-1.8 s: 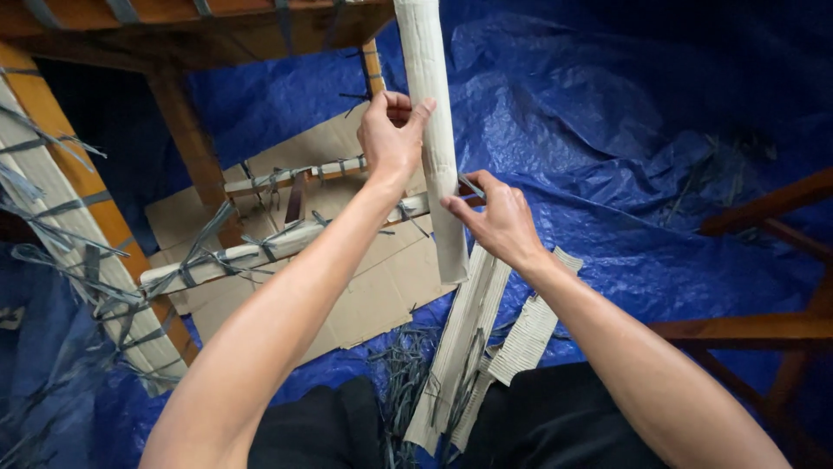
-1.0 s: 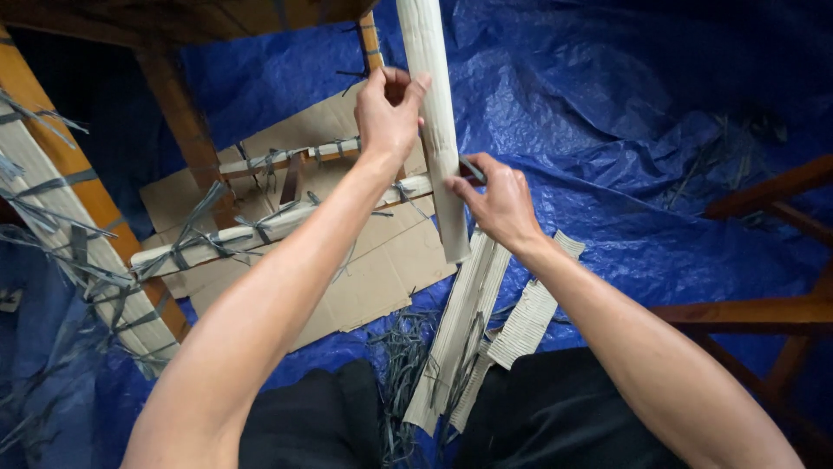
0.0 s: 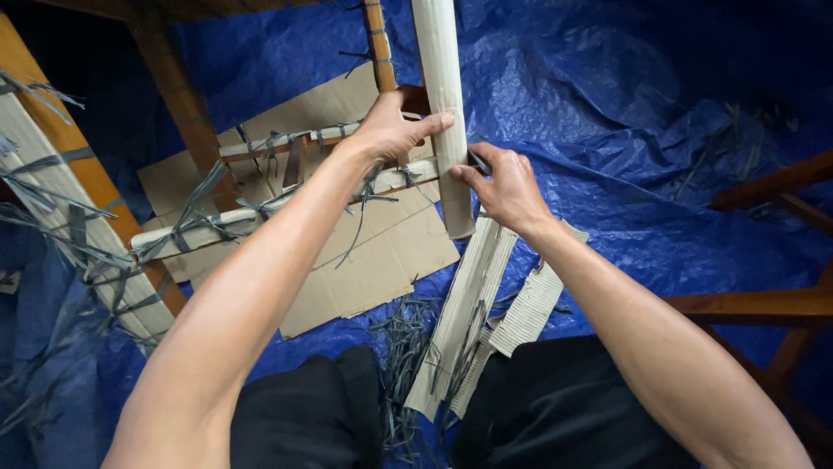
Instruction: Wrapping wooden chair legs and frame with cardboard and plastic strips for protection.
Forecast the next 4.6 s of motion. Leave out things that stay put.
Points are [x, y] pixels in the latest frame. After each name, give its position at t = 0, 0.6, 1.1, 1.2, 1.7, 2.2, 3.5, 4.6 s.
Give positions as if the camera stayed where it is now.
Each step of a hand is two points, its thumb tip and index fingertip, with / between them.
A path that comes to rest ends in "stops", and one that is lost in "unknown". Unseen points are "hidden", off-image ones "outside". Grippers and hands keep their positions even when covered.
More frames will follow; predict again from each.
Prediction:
gray plastic tying strip: [479, 163] [489, 160] [473, 171] [469, 171] [471, 172] [427, 197] [435, 173] [455, 168]
left hand: [452, 122]/[439, 103] [452, 126]/[437, 100] [446, 123]/[420, 94] [446, 121]/[425, 96] [449, 126]/[419, 102] [425, 201]/[422, 194] [434, 166]/[429, 179] [435, 185]/[431, 180]
right hand: [454, 167]/[462, 151] [489, 145]/[483, 157] [484, 167]/[475, 160] [473, 175]/[463, 167] [432, 183]/[451, 180] [432, 184]/[449, 167] [449, 169]/[471, 164] [444, 170]/[453, 163]

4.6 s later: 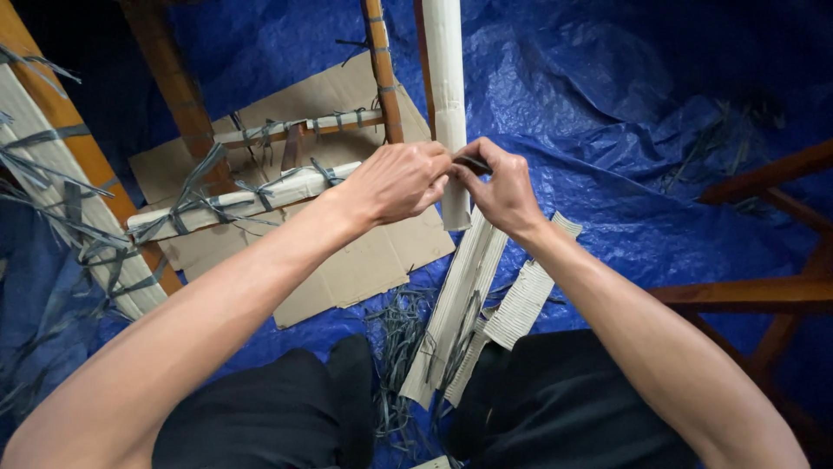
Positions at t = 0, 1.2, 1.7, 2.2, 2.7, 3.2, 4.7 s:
gray plastic tying strip: [462, 163] [441, 160] [439, 164] [444, 158] [442, 165] [453, 167] [455, 163]
left hand: [442, 180]/[438, 175] [427, 170]/[435, 158] [435, 172]/[420, 172] [451, 142]/[437, 155] [428, 160]/[421, 158] [427, 168]/[422, 160] [427, 173]/[424, 165]
right hand: [451, 165]/[459, 159] [445, 162]/[441, 168] [448, 175]/[449, 165] [452, 171]/[454, 164] [448, 176]/[456, 172] [484, 162]/[491, 167] [475, 157]/[475, 149]

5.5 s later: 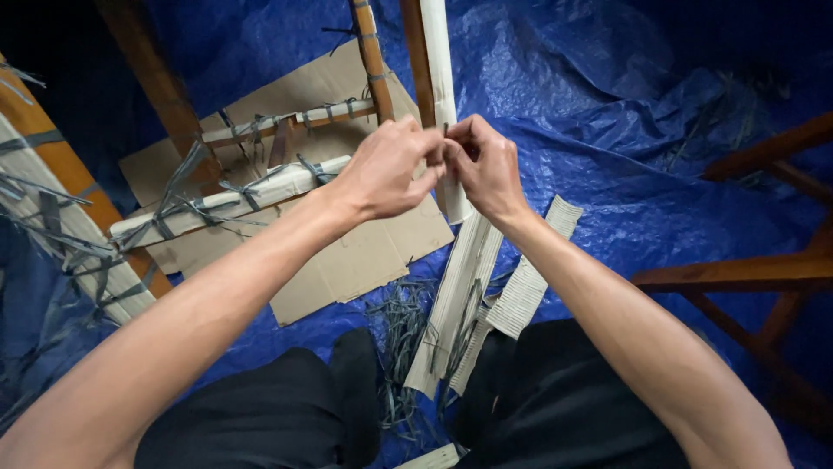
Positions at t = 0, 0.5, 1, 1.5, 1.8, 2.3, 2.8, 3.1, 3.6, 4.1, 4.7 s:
left hand: [439, 168]/[434, 163] [448, 142]/[439, 121] [434, 151]/[432, 141] [425, 148]/[426, 140] [437, 151]/[429, 144] [440, 146]/[429, 142] [437, 145]/[428, 141] [436, 146]/[428, 140] [446, 161]/[432, 152] [435, 152]/[431, 151] [428, 157]/[422, 156]
right hand: [447, 137]/[450, 139] [446, 143]/[447, 143] [440, 136]/[443, 141] [445, 140]/[447, 134] [446, 138]/[450, 134] [447, 140]/[453, 135] [447, 146]/[447, 139] [453, 147]/[451, 147] [451, 146]/[447, 150] [447, 140]/[446, 155] [453, 132]/[459, 140]

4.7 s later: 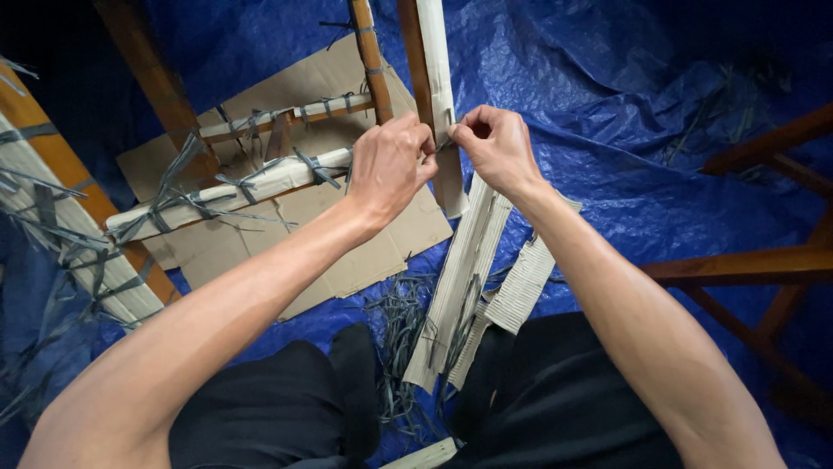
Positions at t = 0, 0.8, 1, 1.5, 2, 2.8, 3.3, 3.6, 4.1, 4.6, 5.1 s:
gray plastic tying strip: hidden [463, 305] [463, 305] [463, 299] [482, 253] [443, 164] [455, 160] [459, 164] [461, 156] [460, 158] [461, 169]
left hand: [428, 155]/[422, 153] [422, 141]/[412, 133] [427, 129]/[416, 120] [419, 119]/[409, 111] [419, 127]/[412, 132] [416, 178]/[425, 156] [410, 175]/[410, 184] [408, 187]/[401, 197] [414, 196]/[405, 206] [429, 204]/[419, 206] [440, 214]/[429, 214]
right hand: [453, 129]/[459, 137] [489, 211]/[492, 214] [482, 272]/[485, 271] [461, 295]/[475, 293] [486, 225]/[488, 235] [449, 159]/[442, 155] [491, 155]/[487, 156] [514, 170]/[504, 172] [474, 171]/[467, 172] [464, 166]/[455, 166] [465, 176]/[463, 178]

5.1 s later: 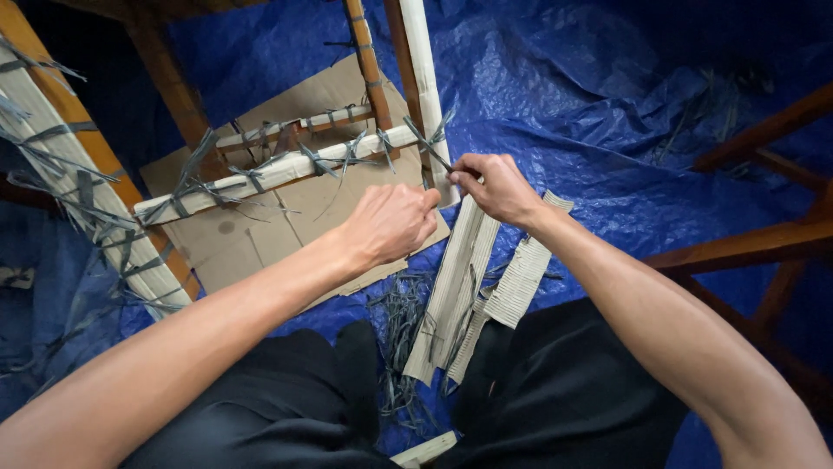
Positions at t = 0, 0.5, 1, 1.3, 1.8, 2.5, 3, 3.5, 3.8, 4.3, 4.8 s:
gray plastic tying strip: [446, 167] [450, 174] [438, 183] [439, 179] [440, 173] [445, 172] [442, 174] [439, 171] [440, 174] [447, 168] [446, 160]
left hand: [429, 210]/[420, 211] [447, 175]/[445, 172] [429, 171]/[435, 161] [429, 172]/[439, 172] [428, 178]/[423, 176] [401, 178]/[403, 174] [400, 183]/[403, 182] [398, 181]/[400, 180] [404, 186]/[403, 188] [429, 175]/[428, 170] [445, 124]/[432, 153]
right hand: [454, 175]/[452, 177] [448, 187]/[436, 174] [451, 184]/[440, 177] [452, 174]/[451, 169] [449, 176]/[455, 166] [478, 155]/[488, 161] [468, 175]/[474, 212] [460, 170]/[458, 184] [458, 165]/[463, 168] [450, 166]/[451, 166] [448, 168]/[442, 168]

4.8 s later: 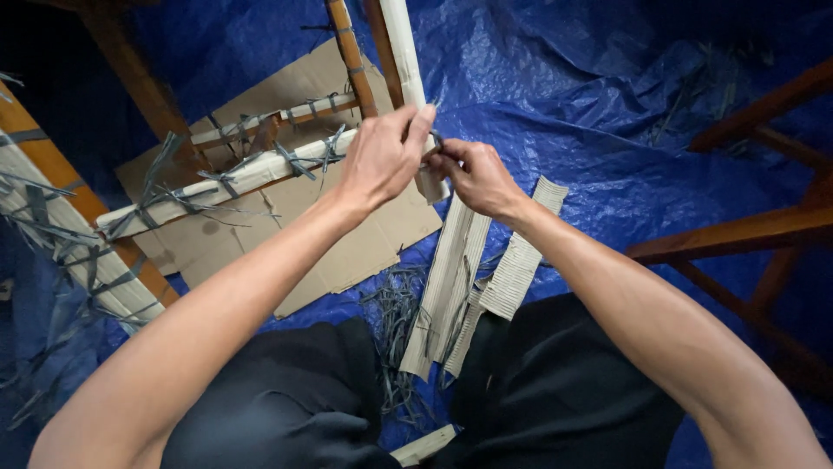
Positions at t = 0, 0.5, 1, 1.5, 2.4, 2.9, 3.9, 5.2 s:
left hand: [431, 113]/[419, 144] [420, 161]/[414, 157] [426, 166]/[422, 161] [424, 159]/[416, 157] [423, 171]/[415, 170] [423, 173]/[420, 168] [421, 170]/[420, 164] [419, 171]/[414, 168]

